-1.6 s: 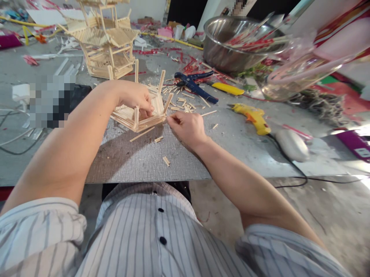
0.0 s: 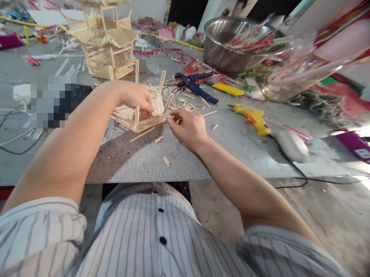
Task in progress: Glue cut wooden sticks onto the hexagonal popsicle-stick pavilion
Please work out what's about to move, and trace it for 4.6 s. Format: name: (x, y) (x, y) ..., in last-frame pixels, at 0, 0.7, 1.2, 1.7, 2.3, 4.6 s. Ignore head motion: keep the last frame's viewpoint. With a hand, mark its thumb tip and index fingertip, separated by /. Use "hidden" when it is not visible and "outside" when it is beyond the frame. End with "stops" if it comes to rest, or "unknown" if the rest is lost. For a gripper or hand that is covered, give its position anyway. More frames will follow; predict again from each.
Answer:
right hand: (169, 120)/(169, 116) (169, 120)/(169, 116) (171, 118)/(169, 118) (170, 118)/(170, 118) (170, 118)/(169, 118) (156, 129)/(153, 127)

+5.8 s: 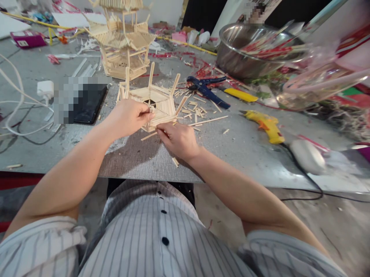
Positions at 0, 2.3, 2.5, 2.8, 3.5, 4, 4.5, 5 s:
short cut wooden stick piece: (168, 140) (168, 140) (168, 140) (168, 140) (168, 140) (168, 140) (170, 137) (166, 121)
right hand: (159, 129)/(156, 130) (208, 99)/(193, 103) (218, 92)/(210, 95) (206, 115)/(201, 115) (198, 126)/(196, 128) (183, 130)/(178, 130) (171, 137)/(169, 138) (170, 121)/(164, 117)

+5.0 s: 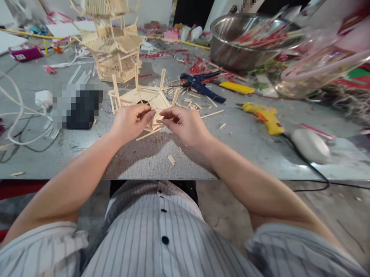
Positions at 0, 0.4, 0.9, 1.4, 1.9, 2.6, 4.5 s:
short cut wooden stick piece: (159, 121) (157, 122) (157, 120) (157, 119) (156, 120) (156, 120) (188, 121)
left hand: (153, 113)/(147, 122) (152, 115)/(150, 122) (151, 117)/(151, 122) (150, 120)/(152, 121) (148, 121)/(154, 121) (148, 122)/(154, 120) (184, 127)/(180, 137)

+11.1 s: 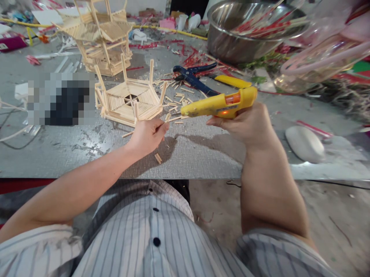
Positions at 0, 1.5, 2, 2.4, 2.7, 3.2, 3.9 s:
yellow hot glue gun: hidden (249, 93) (255, 106) (258, 111) (264, 114) stops
short cut wooden stick piece: (167, 119) (170, 117) (170, 115) (172, 115) (168, 112) (167, 114) (150, 113)
left hand: (168, 125)/(164, 137) (168, 124)/(163, 138) (170, 122)/(162, 137) (175, 122)/(167, 136) (172, 118)/(165, 134) (170, 120)/(171, 129) (132, 102)/(134, 103)

